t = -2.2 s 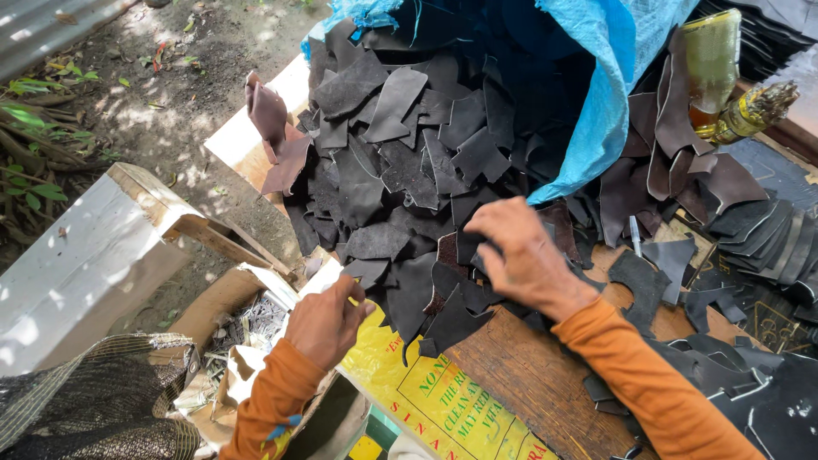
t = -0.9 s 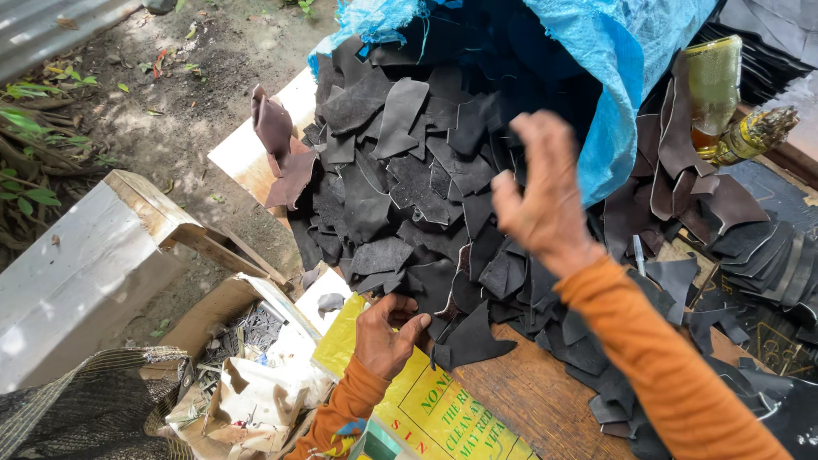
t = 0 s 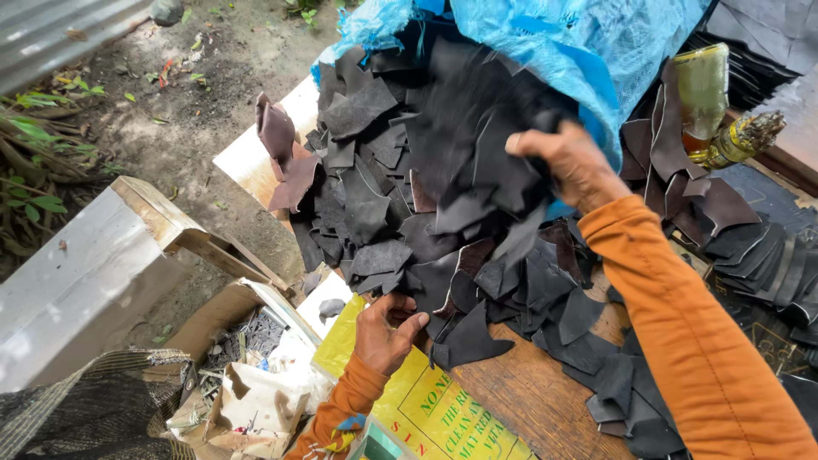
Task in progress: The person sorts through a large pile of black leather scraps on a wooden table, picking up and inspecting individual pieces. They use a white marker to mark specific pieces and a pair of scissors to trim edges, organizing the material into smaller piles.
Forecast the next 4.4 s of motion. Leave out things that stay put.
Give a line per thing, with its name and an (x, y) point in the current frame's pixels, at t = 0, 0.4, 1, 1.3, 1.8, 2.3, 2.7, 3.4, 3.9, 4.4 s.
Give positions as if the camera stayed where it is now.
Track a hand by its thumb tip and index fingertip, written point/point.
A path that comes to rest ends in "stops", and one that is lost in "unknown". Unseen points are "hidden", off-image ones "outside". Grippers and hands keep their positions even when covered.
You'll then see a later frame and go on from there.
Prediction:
long black suede scrap: hidden hidden (566, 112) (512, 147) (272, 118) hidden hidden hidden hidden hidden
jagged black leather scrap with white edges: hidden hidden hidden hidden hidden (510, 98) (487, 143) (542, 196) (468, 221) (468, 221)
left hand: (423, 315)/(412, 304) (420, 321)/(412, 306) (423, 321)/(419, 316) (473, 252)/(446, 197) (336, 163)/(301, 123) (435, 198)/(416, 140) (382, 148)/(382, 123) (333, 146)/(330, 120) (436, 168)/(435, 129) (430, 173)/(435, 118)
right hand: (519, 142)/(534, 117) (524, 162)/(534, 114) (578, 110)/(578, 93) (531, 122)/(513, 107) (500, 167)/(531, 130) (525, 130)/(542, 101) (525, 168)/(523, 139) (580, 177)/(575, 166) (541, 226)/(549, 191) (530, 246)/(530, 219)

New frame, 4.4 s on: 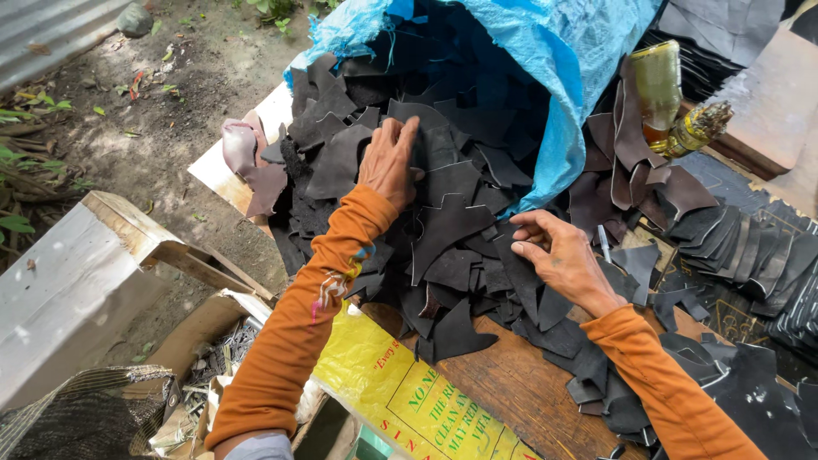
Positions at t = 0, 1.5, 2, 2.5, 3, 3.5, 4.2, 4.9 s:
wide smooth black leather piece: hidden (490, 233) (498, 244) (517, 255) (552, 329) (649, 405) (762, 398) (782, 393)
left hand: (416, 178)/(419, 126) (461, 238)/(457, 200) (483, 254)/(484, 212) (482, 254)/(486, 233) (512, 323)/(518, 320) (592, 396)/(608, 365) (689, 457)/(725, 416) (572, 324)/(588, 288)
right hand: (515, 247)/(514, 221) (546, 217)/(551, 203) (516, 257)/(525, 212) (560, 269)/(559, 236) (590, 354)/(583, 337) outside/(708, 429) (781, 450)/(790, 421) (762, 444)/(801, 428)

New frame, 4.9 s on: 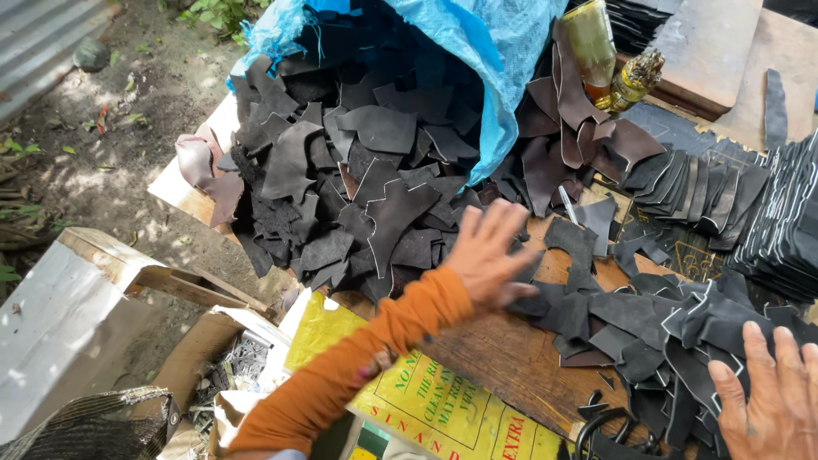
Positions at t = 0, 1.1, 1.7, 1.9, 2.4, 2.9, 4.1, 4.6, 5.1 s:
long black leather strip: hidden hidden hidden hidden (360, 114) (423, 84) (404, 118) (364, 115) (389, 139)
left hand: (529, 290)/(537, 254) (316, 66)/(319, 47) (254, 82)/(249, 71) (272, 121)/(265, 114) (330, 156)/(338, 122) (336, 156)/(334, 128) (365, 119)/(385, 104) (385, 134)/(379, 125) (376, 136)/(372, 128)
right hand: (721, 373)/(754, 351) (714, 360)/(744, 339) (683, 326)/(708, 288) (567, 283)/(561, 253) (370, 112)/(382, 95) (441, 77)/(446, 62) (416, 109)/(401, 96) (404, 163)/(391, 153) (430, 162)/(430, 140)

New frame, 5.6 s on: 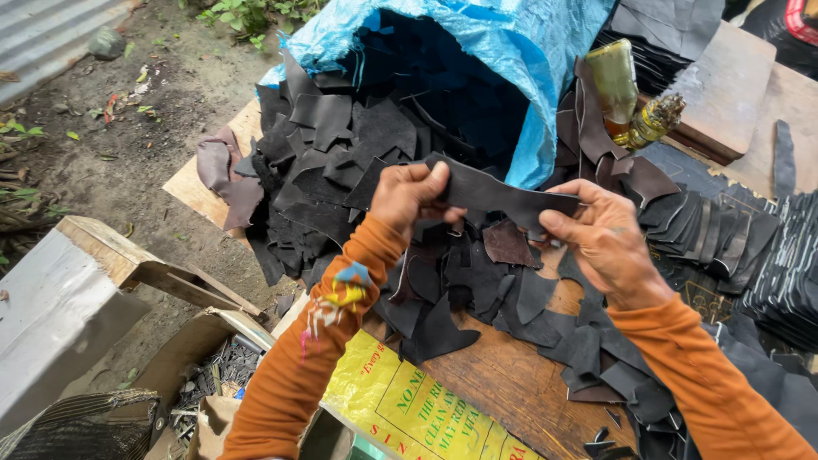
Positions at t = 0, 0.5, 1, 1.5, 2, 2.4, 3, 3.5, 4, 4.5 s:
long black leather strip: (498, 195) (526, 286) (530, 268) (505, 239) (492, 281) hidden hidden hidden hidden hidden
small pointed black leather scrap: hidden hidden (404, 130) (457, 178) (437, 244) hidden hidden hidden hidden hidden
left hand: (446, 167)/(454, 181) (409, 207)/(412, 170) (398, 136)/(406, 156) (429, 176)/(423, 204) (357, 156)/(362, 155) (366, 236)/(356, 194) (388, 305)/(379, 238) stops
right hand: (544, 214)/(542, 197) (547, 277)/(553, 273) (506, 238)/(506, 227) (481, 190)/(493, 185) (455, 216)/(444, 199) (420, 208)/(414, 151) (462, 114)/(473, 108) (487, 137)/(487, 138) (399, 182)/(405, 117) (491, 84)/(494, 79)

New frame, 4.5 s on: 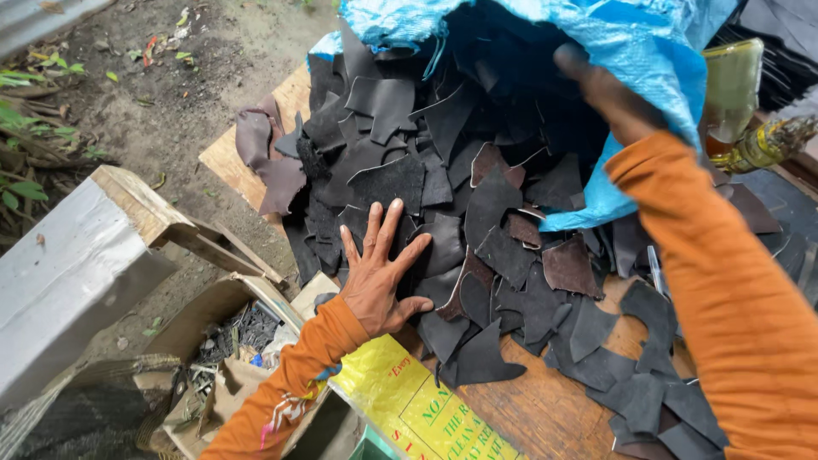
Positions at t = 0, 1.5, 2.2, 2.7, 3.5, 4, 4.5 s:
large curved black leather piece: hidden hidden hidden hidden (623, 294) outside outside
left hand: (430, 310)/(427, 240) (436, 301)/(424, 237) (433, 302)/(423, 238) (414, 266)/(406, 223) (367, 133)/(357, 134) (451, 128)/(440, 96) (418, 214)/(434, 187)
right hand: (571, 76)/(574, 70) (539, 102)/(529, 115) (555, 144)/(557, 116) (472, 192)/(503, 174) (687, 309)/(686, 296) outside/(788, 426) (614, 405)/(613, 374)

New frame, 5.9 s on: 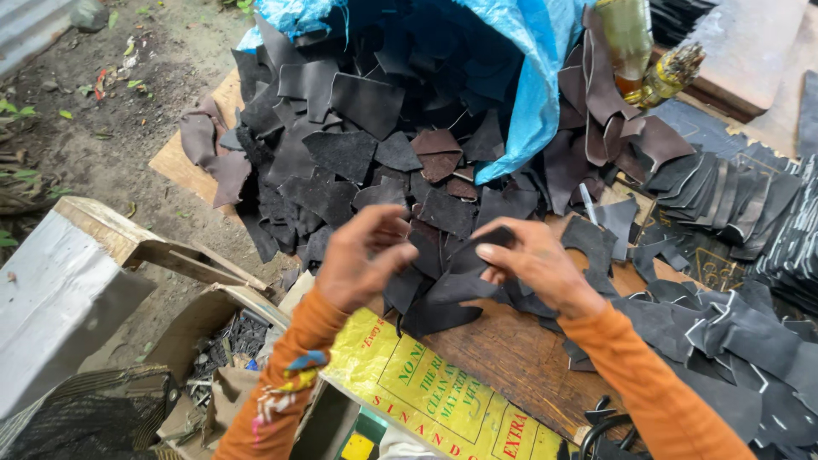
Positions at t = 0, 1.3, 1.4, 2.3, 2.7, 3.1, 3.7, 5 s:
notched dark grey leather scrap: hidden hidden hidden (513, 209) (468, 219) (433, 181) (430, 144) (402, 135)
left hand: (412, 257)/(407, 217) (367, 292)/(380, 212) (347, 288)/(373, 213) (498, 266)/(504, 255) (453, 218)/(457, 198) (408, 179)/(401, 159) (424, 157)/(424, 119) (386, 101)/(361, 55)
right hand: (485, 246)/(479, 239) (433, 268)/(425, 197) (467, 296)/(466, 252) (562, 405)/(564, 383) (552, 357)/(551, 339) (542, 300)/(545, 277) (524, 292)/(529, 268) (536, 304)/(540, 283)

